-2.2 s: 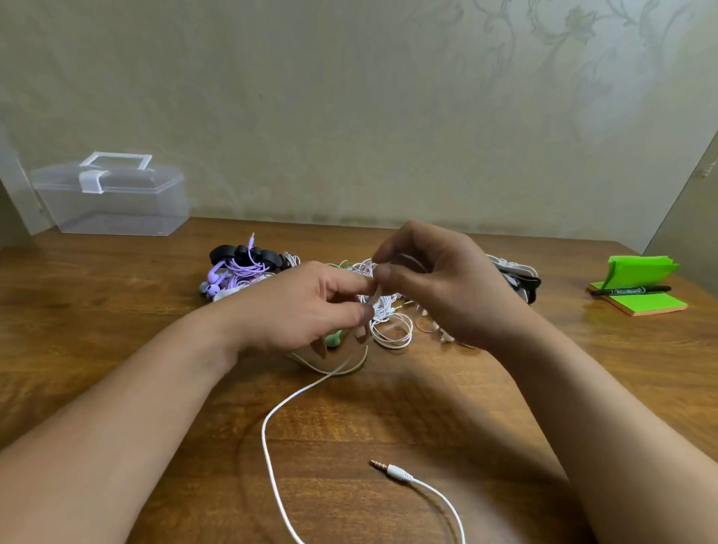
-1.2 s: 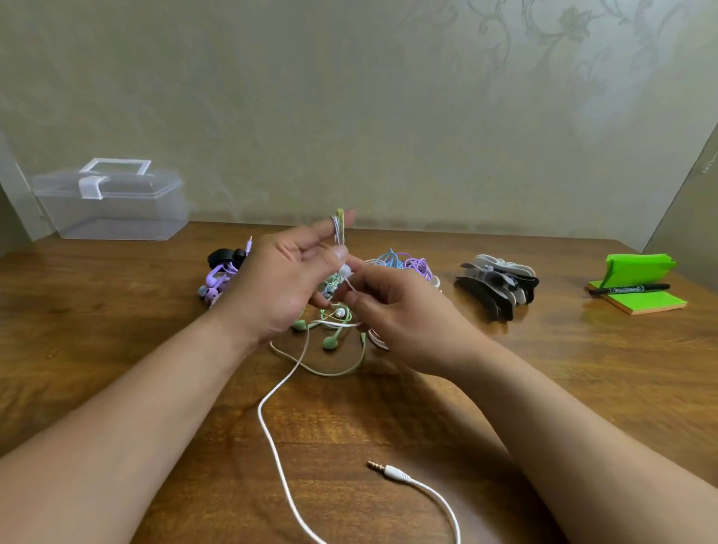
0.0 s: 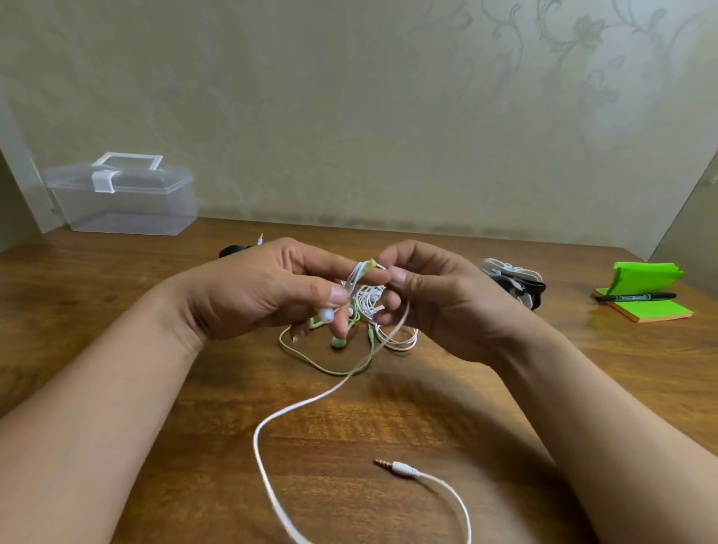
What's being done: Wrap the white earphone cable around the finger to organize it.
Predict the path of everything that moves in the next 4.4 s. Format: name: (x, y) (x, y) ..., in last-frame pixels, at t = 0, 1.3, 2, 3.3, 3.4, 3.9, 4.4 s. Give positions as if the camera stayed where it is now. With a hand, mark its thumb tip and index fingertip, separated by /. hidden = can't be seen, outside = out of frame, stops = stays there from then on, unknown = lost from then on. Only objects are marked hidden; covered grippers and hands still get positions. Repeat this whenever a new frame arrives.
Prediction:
white earphones: (349, 288) (371, 264) (390, 310) (369, 270) (373, 280) (354, 247) (371, 292)
left hand: (345, 297)/(382, 282) (367, 277)/(379, 235) (384, 316)/(413, 311) (367, 289)/(387, 254) (379, 302)/(398, 288) (360, 255)/(379, 222) (373, 313)/(385, 308)
right hand: (389, 280)/(378, 274) (378, 282)/(387, 286) (394, 266)/(401, 270) (376, 288)/(392, 298) (384, 281)/(387, 283) (367, 289)/(356, 297) (393, 275)/(394, 282)

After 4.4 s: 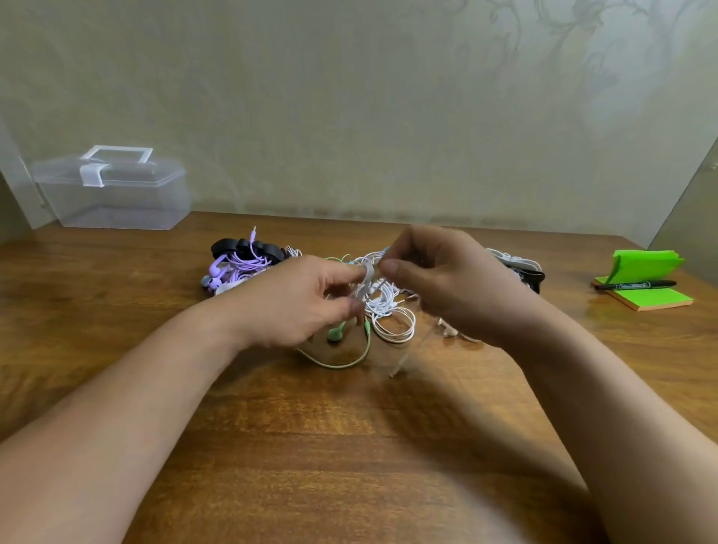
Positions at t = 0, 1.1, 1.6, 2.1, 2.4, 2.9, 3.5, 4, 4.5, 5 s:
white earphones: (366, 283) (364, 266) (353, 261) (367, 287) (374, 284) (352, 254) (346, 240) (345, 238) (368, 251) (380, 260)
white silicone cable tie: (453, 331) (453, 331) (453, 331) (453, 331) (453, 331) (453, 331) (458, 303) (423, 267) (431, 255) (422, 265)
left hand: (368, 305)/(381, 299) (359, 283)/(383, 262) (349, 279)/(373, 243) (368, 299)/(391, 277) (374, 297)/(393, 303) (358, 263)/(380, 240) (351, 248)/(377, 228) (352, 246)/(380, 225) (372, 265)/(408, 244) (384, 274)/(414, 250)
right hand: (388, 265)/(389, 272) (376, 274)/(385, 270) (386, 274)/(392, 259) (376, 267)/(388, 257) (396, 245)/(386, 262) (474, 218)/(464, 237) (445, 291)/(447, 306) (388, 257)/(386, 255) (400, 246)/(387, 244) (407, 250)/(383, 241)

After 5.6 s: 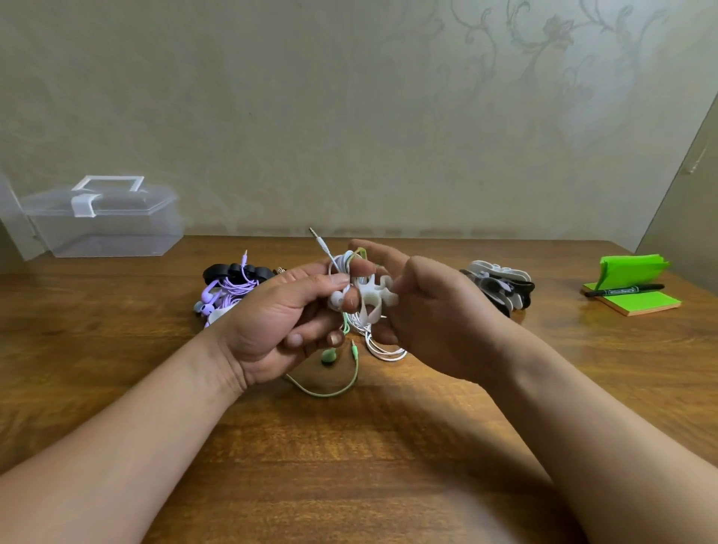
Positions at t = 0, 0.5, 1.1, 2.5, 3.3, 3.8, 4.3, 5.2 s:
white earphones: (341, 274) (340, 275) (333, 271) (345, 286) (343, 287) (365, 320) (368, 305) (354, 282)
white silicone cable tie: (372, 296) (357, 285) (354, 274) (363, 282) (359, 284) (388, 327) (370, 308) (363, 265)
left hand: (347, 279)/(375, 274) (346, 277)/(372, 275) (340, 271)/(355, 271) (349, 280)/(362, 288) (344, 278)/(356, 293) (373, 304)/(383, 322) (368, 285)/(373, 309) (356, 285)/(363, 281)
right hand: (387, 288)/(333, 265) (364, 289)/(351, 272) (358, 272)/(366, 277) (371, 279)/(365, 285) (364, 293)/(374, 274) (379, 280)/(373, 294) (378, 274)/(377, 275) (368, 277)/(388, 278)

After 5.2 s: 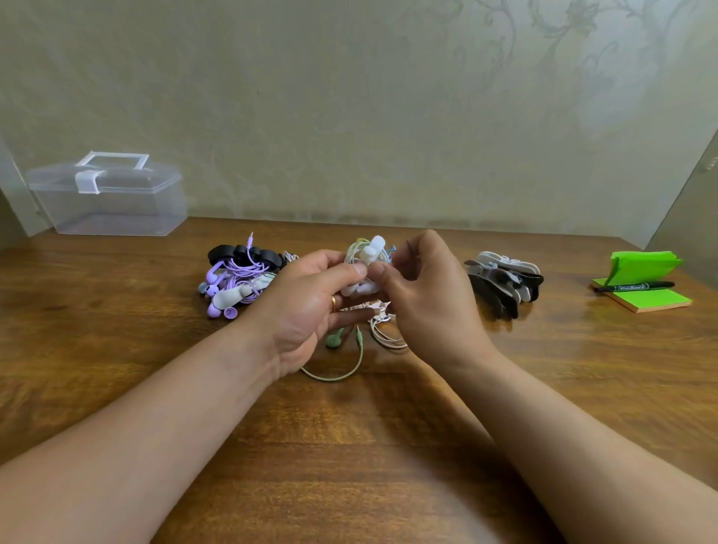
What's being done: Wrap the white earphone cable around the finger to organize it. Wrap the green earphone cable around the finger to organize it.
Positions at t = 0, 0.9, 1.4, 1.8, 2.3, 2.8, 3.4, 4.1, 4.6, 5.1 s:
white earphones: (362, 267) (366, 288) (289, 246) (264, 268) (248, 277) stops
green earphones: (333, 341) (333, 341) (333, 341) (333, 341) (333, 341) (327, 319) (299, 297) (268, 292) (271, 275) (284, 271)
white silicone cable tie: (372, 249) (365, 268) (290, 219) (272, 245) (249, 278) stops
left hand: (364, 270)/(371, 267) (362, 257)/(382, 278) (292, 221)/(293, 245) (279, 258)/(269, 247) (337, 336)/(340, 314) (327, 292)/(335, 281) (339, 236)/(317, 236) (313, 246)/(305, 237) (309, 224)/(360, 253) (333, 228)/(347, 290)
right hand: (376, 263)/(397, 264) (372, 269)/(371, 252) (371, 265)/(368, 258) (339, 319)/(334, 316) (376, 308)/(357, 302) (377, 293)/(358, 289) (374, 268)/(354, 253) (345, 288)/(365, 257) (444, 214)/(461, 240) (360, 261)/(354, 232)

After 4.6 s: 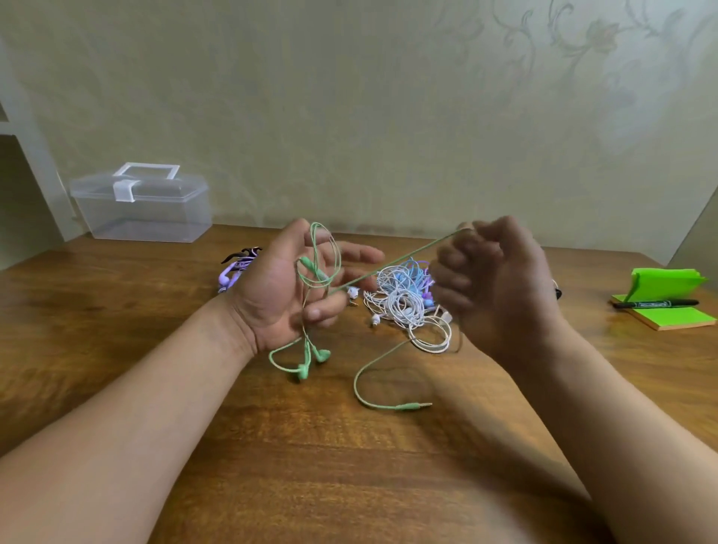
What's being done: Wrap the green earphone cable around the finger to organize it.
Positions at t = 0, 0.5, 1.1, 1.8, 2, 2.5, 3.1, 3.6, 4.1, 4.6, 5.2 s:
green earphones: (320, 286) (338, 284) (401, 289) (379, 287) (388, 321) (388, 289) (369, 287) (390, 299) (417, 367) (393, 316) (403, 265)
left hand: (335, 236)/(382, 264) (357, 240)/(370, 300) (396, 296)/(382, 276) (362, 260)/(345, 277) (382, 290)/(358, 305) (355, 255)/(367, 282) (358, 254)/(352, 255) (367, 259)/(346, 269) (377, 283)/(419, 241) (360, 242)/(365, 267) (367, 252)/(336, 276)
right hand: (465, 228)/(481, 255) (383, 273)/(376, 245) (434, 238)/(434, 271) (440, 237)/(438, 289) (423, 238)/(403, 259) (419, 236)/(384, 253) (368, 333)/(369, 350) (405, 304)/(380, 310) (380, 299)/(414, 330) (398, 312)/(394, 349) (442, 261)/(442, 287)

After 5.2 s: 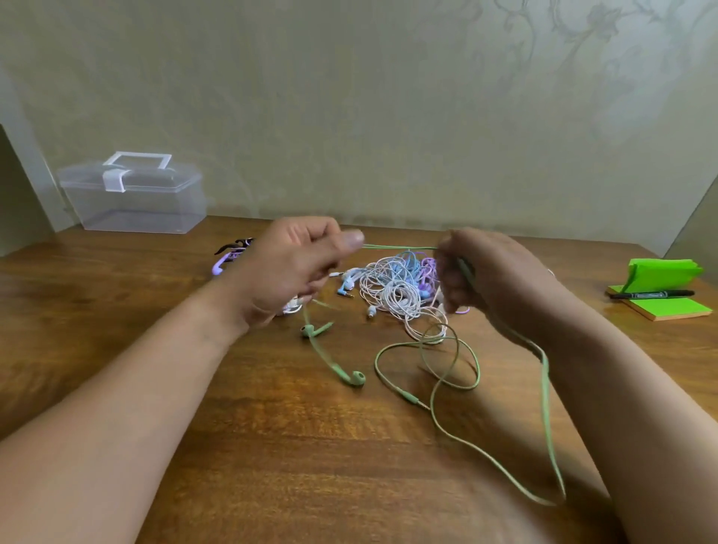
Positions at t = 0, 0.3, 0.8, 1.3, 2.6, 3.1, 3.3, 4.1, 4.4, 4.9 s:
green earphones: (398, 249) (388, 289) (433, 353) (432, 357) (404, 321) (378, 279) (373, 276) (380, 292) (388, 311) (376, 266)
left hand: (363, 240)/(331, 265) (377, 262)/(368, 286) (377, 266)/(366, 294) (375, 288)/(380, 310) (392, 301)/(410, 302) (372, 259)/(379, 211) (373, 261)/(372, 202) (368, 294)/(410, 253) (369, 322)/(425, 306) (375, 273)/(394, 220)
right hand: (439, 251)/(439, 276) (402, 239)/(377, 257) (428, 237)/(408, 259) (408, 254)/(412, 277) (420, 242)/(416, 259) (386, 284)/(378, 297) (395, 286)/(372, 293) (393, 275)/(395, 275) (405, 261)/(409, 262) (381, 280)/(377, 286)

